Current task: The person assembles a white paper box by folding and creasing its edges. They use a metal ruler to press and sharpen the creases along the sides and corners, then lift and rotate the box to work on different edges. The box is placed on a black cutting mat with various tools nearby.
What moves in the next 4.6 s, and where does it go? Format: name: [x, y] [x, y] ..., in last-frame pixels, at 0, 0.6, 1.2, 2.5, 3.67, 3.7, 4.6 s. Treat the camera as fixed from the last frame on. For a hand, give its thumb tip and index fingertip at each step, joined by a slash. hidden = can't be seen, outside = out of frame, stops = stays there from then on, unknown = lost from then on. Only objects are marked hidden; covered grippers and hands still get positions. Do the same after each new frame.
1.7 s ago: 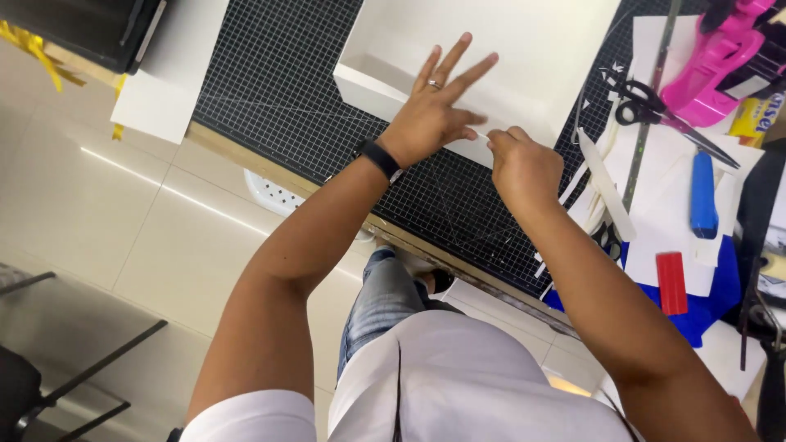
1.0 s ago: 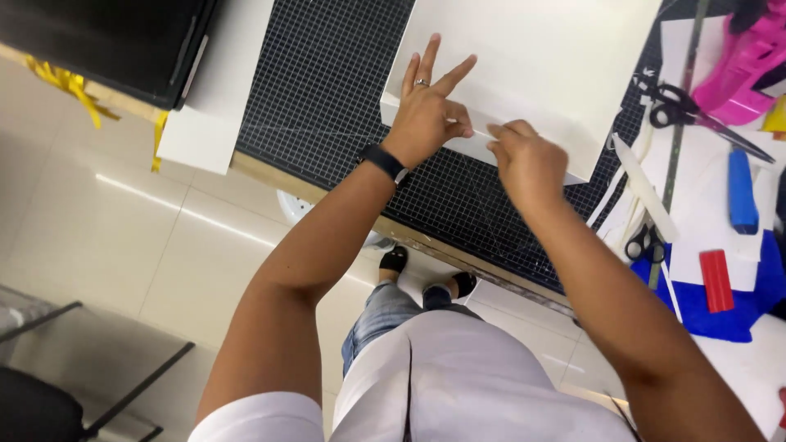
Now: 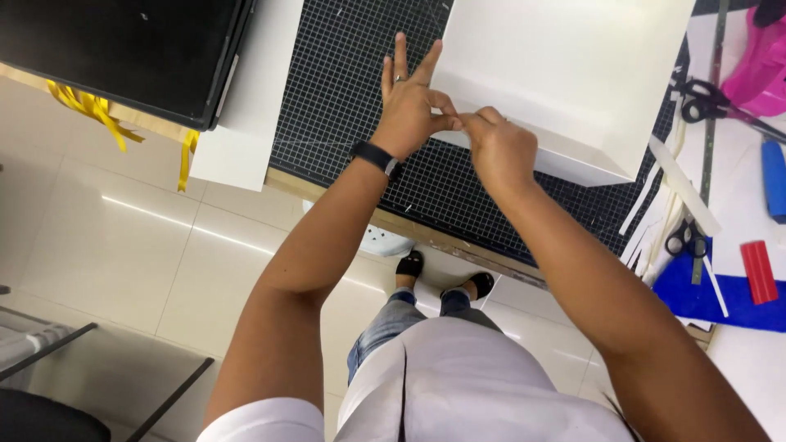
white paper box: [559, 68] [558, 66] [565, 59] [531, 53] [527, 43] [527, 42] [524, 59]
white bone folder: [683, 184] [683, 184] [683, 184] [742, 145] [736, 78] [736, 81] [541, 231]
left hand: [463, 121]/[455, 125] [449, 115]/[437, 110] [448, 114]/[440, 114] [473, 190]/[512, 150] [469, 197]/[493, 110] [469, 197]/[495, 110] [500, 187]/[523, 139]
right hand: [465, 124]/[456, 119] [477, 133]/[451, 113] [653, 190]/[619, 167] [730, 204]/[746, 179] [720, 137]/[739, 108] [727, 132]/[746, 104] [576, 269]/[569, 259]

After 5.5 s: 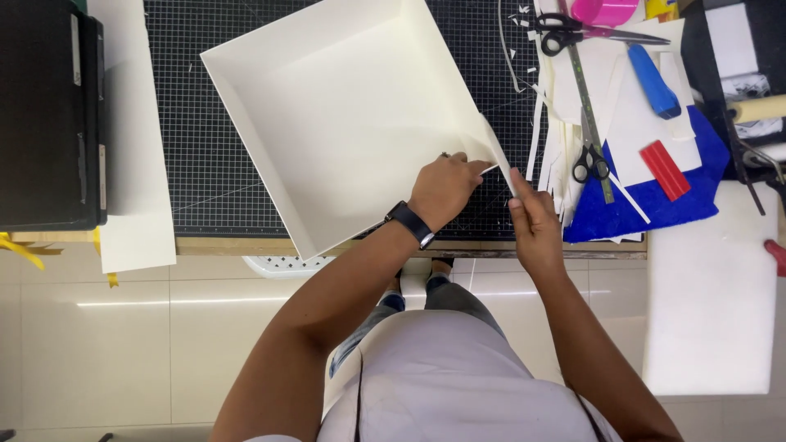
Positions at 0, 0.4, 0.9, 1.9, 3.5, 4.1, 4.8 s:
white paper box: [348, 120] [349, 127] [379, 144] [380, 146] [378, 105] [341, 118] [352, 105]
white bone folder: [499, 160] [520, 159] [544, 153] [544, 122] [421, 183] [402, 205] [388, 224]
left hand: [481, 177]/[483, 168] [487, 172]/[485, 168] [479, 176]/[498, 145] [475, 186]/[500, 151] [398, 204]/[344, 63] [357, 225]/[196, 200] [356, 226]/[218, 194]
right hand: [518, 202]/[516, 172] [521, 206]/[536, 175] [541, 174]/[560, 150] [567, 169]/[563, 139] [440, 203]/[432, 182] [426, 225]/[415, 205] [415, 246]/[403, 225]

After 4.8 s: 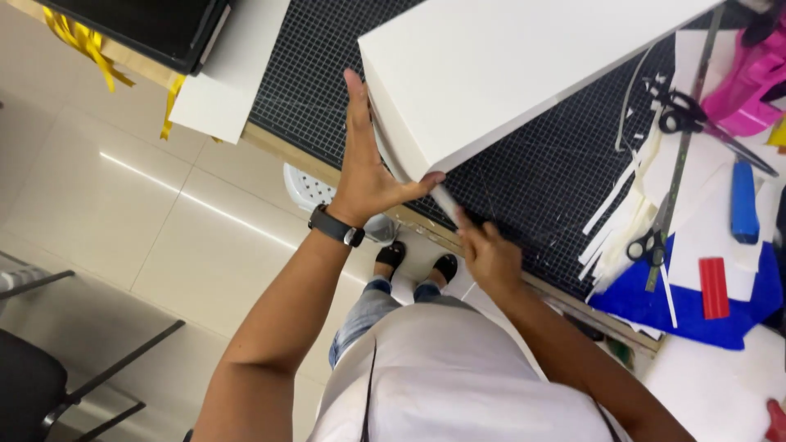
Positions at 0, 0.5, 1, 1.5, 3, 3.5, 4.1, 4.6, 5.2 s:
white bone folder: [447, 203] [548, 139] [497, 165] [564, 117] [458, 194] [436, 204] [473, 185] [499, 163] [516, 154]
left hand: [444, 180]/[355, 84] [442, 176]/[339, 82] [445, 173]/[349, 75] [445, 174]/[354, 79] [456, 177]/[365, 88] [461, 177]/[365, 91] [457, 180]/[371, 90] [459, 178]/[362, 92] [453, 179]/[371, 91]
right hand: [460, 235]/[460, 210] [557, 167]/[562, 166] [508, 194]/[508, 191] [568, 147]/[564, 143] [471, 224]/[470, 196] [454, 232]/[446, 210] [492, 215]/[481, 212] [511, 196]/[512, 173] [529, 178]/[532, 149]

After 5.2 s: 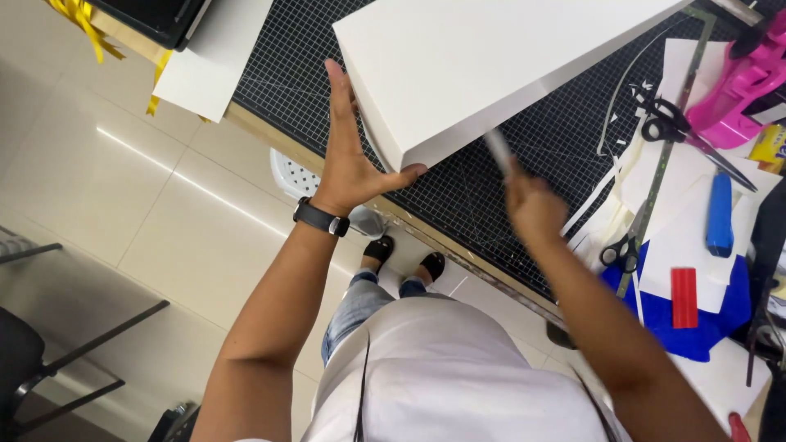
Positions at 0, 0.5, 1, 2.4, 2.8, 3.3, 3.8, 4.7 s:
white paper box: [481, 59] [478, 52] [437, 71] [420, 81] [418, 82] [419, 81] [428, 84] [426, 83]
white bone folder: [500, 152] [508, 137] [517, 196] [635, 57] [629, 55] [582, 119] [463, 249] [609, 62]
left hand: [425, 169]/[342, 72] [430, 168]/[337, 67] [383, 109]/[305, 93] [437, 171]/[464, 137] [435, 169]/[464, 138] [423, 142]/[450, 128] [418, 135]/[445, 127] [416, 130]/[446, 126]
right hand: [510, 177]/[515, 148] [519, 154]/[512, 185] [530, 228]/[525, 198] [645, 82]/[638, 69] [641, 84]/[643, 65] [590, 144]/[589, 114] [493, 272]/[490, 268] [620, 88]/[619, 76]

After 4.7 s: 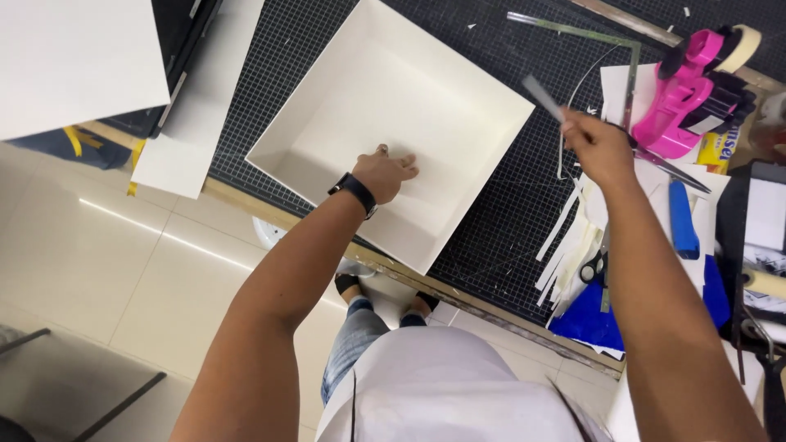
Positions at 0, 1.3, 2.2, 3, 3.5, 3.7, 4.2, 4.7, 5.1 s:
white paper box: [391, 135] [397, 136] [387, 154] [367, 156] [364, 139] stops
white bone folder: [549, 103] [549, 128] [526, 114] [505, 137] [503, 123] [519, 93] [495, 79] [488, 66] [490, 58]
left hand: [386, 181]/[414, 172] [387, 177]/[416, 169] [371, 44]/[394, 36] [479, 71]/[471, 66] [499, 71]/[501, 69] outside [464, 61]/[456, 63] [472, 65]/[455, 60] [477, 66]/[454, 1]
right hand: [563, 125]/[561, 114] [563, 150]/[560, 137] [528, 137]/[532, 123] [512, 133]/[506, 129] [512, 126]/[497, 118] [521, 114]/[524, 93] [494, 102]/[498, 89] [495, 94]/[494, 80] [503, 91]/[508, 61]

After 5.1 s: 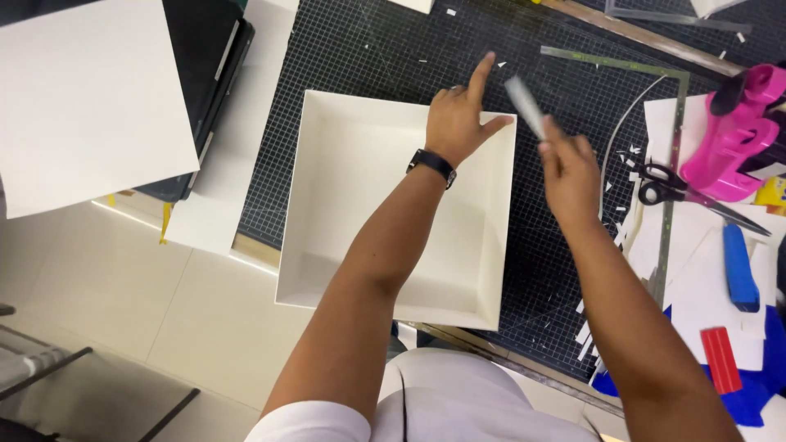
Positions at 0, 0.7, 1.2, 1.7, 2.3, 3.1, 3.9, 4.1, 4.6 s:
white paper box: [398, 211] [399, 213] [406, 219] [410, 238] stops
white bone folder: [529, 114] [522, 137] [557, 153] [536, 121] [537, 126] [573, 139] [558, 141] [534, 134] [509, 116]
left hand: [514, 118]/[489, 57] [506, 119]/[484, 48] [537, 307]/[596, 252] [474, 245]/[469, 178] [474, 249]/[470, 182] [469, 235]/[461, 191] [517, 186]/[473, 137] [514, 174]/[496, 160] [475, 224]/[472, 177]
right hand: [544, 148]/[550, 118] [525, 164]/[527, 144] [564, 172]/[561, 159] [549, 155]/[551, 126] [548, 158]/[551, 135] [587, 170]/[586, 148] [578, 175]/[576, 149] [555, 166]/[553, 138] [527, 147]/[521, 124]

